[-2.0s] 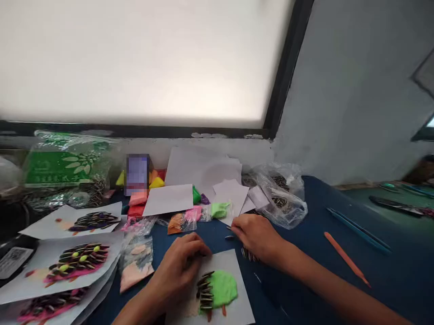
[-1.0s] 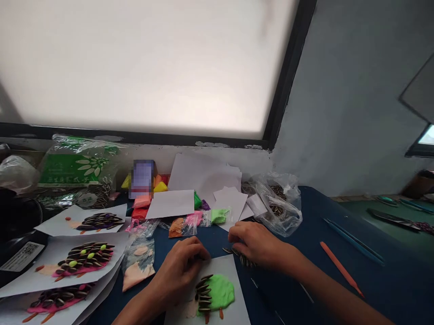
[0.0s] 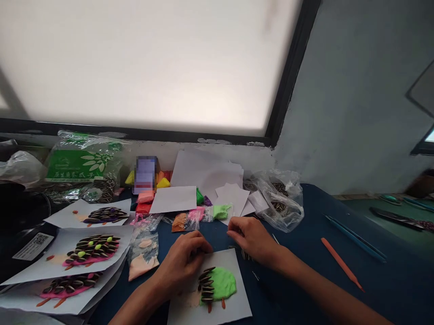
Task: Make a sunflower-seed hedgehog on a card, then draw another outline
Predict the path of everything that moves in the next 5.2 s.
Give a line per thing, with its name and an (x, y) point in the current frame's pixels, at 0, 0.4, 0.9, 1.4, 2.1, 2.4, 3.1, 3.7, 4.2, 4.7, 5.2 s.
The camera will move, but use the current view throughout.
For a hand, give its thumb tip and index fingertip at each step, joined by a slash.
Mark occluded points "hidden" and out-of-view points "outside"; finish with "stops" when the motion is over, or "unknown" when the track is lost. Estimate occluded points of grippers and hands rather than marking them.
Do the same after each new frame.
striped sunflower seed: (219, 246) (213, 247) (211, 245) (216, 253) (211, 272) (211, 273) (209, 273) hidden hidden hidden hidden
left hand: (203, 251)/(211, 257) (210, 248)/(211, 243) (211, 243)/(212, 249) (205, 243)/(212, 247) (205, 253)/(210, 258) (205, 253)/(210, 258) (206, 253)/(210, 258) (205, 253)/(209, 259) (207, 254)/(210, 261) (206, 253)/(208, 260) (205, 248)/(205, 258)
right hand: (229, 233)/(229, 238) (217, 247)/(215, 251) (215, 245)/(210, 249) (221, 251)/(215, 255) (219, 271)/(213, 279) (218, 270)/(214, 279) (222, 272)/(218, 282) (241, 234)/(235, 238) (237, 248)/(229, 249) (234, 250)/(223, 249) (236, 237)/(232, 240)

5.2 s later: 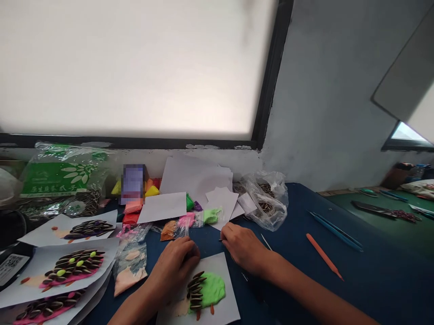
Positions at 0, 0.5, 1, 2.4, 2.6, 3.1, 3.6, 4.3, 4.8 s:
white card with green clay hedgehog: (198, 292) (198, 292) (198, 292) (198, 292) (198, 292) (198, 292) (198, 292) (196, 284) (196, 283)
striped sunflower seed: (220, 240) (211, 254) (214, 241) (203, 281) (203, 280) (203, 281) hidden hidden hidden
left hand: (195, 254)/(195, 263) (212, 256)/(212, 263) (198, 248)/(203, 244) (191, 259)/(196, 266) (192, 259)/(196, 266) (193, 259)/(196, 267) (192, 258)/(194, 262) (192, 249)/(191, 259) (191, 247)/(194, 254)
right hand: (226, 239)/(222, 242) (212, 256)/(213, 259) (214, 240)/(210, 245) (212, 277)/(206, 286) (211, 277)/(207, 286) (210, 279)/(208, 290) (235, 238)/(232, 243) (238, 244)/(231, 248) (234, 246)/(231, 249)

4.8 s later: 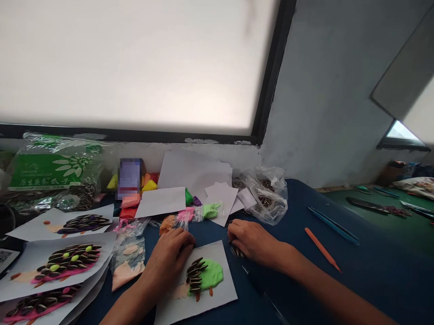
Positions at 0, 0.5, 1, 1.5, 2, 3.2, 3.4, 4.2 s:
right hand: (235, 241)/(232, 243) (223, 253)/(217, 257) (214, 266)/(210, 273) (211, 267)/(208, 275) (208, 270)/(204, 277) (214, 261)/(215, 272) (229, 233)/(228, 241) (236, 231)/(232, 234)

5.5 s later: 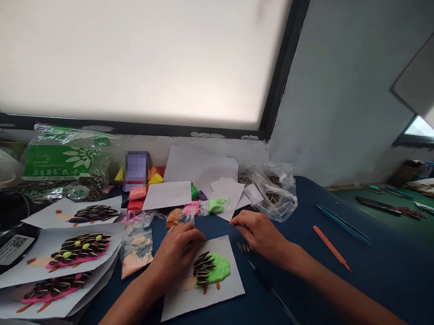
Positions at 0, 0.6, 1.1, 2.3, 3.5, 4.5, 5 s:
striped sunflower seed: (231, 225) (222, 258) (211, 269) (209, 270) hidden hidden hidden
right hand: (237, 225)/(228, 228) (227, 257)/(218, 261) (219, 266)/(216, 274) (218, 267)/(218, 277) (249, 242)/(250, 246) (228, 265)/(224, 276) (222, 272)/(216, 282)

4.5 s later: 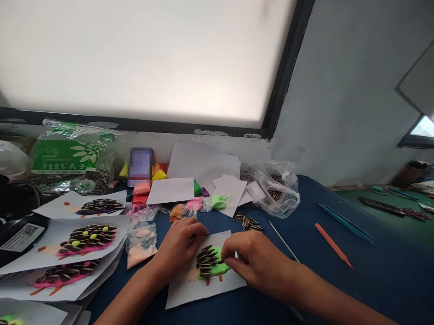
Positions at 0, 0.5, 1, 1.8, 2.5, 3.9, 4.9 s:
right hand: (230, 258)/(227, 269) (225, 266)/(219, 274) (221, 264)/(219, 274) (219, 264)/(222, 277) (250, 228)/(248, 235) (224, 243)/(219, 249) (219, 244)/(215, 252)

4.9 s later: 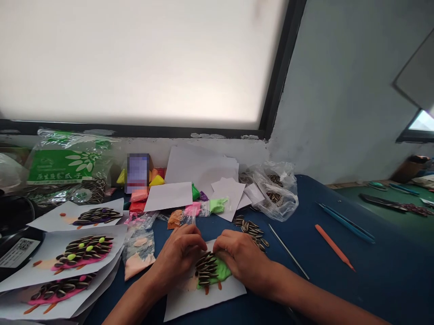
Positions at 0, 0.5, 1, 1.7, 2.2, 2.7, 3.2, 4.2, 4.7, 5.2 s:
right hand: (218, 250)/(214, 258) (218, 250)/(217, 260) (222, 244)/(218, 251) (244, 227)/(242, 229) (241, 226)/(238, 227) (240, 226)/(236, 227) (240, 229)/(230, 229) (228, 247)/(222, 253) (227, 251)/(222, 256) (225, 253)/(219, 261)

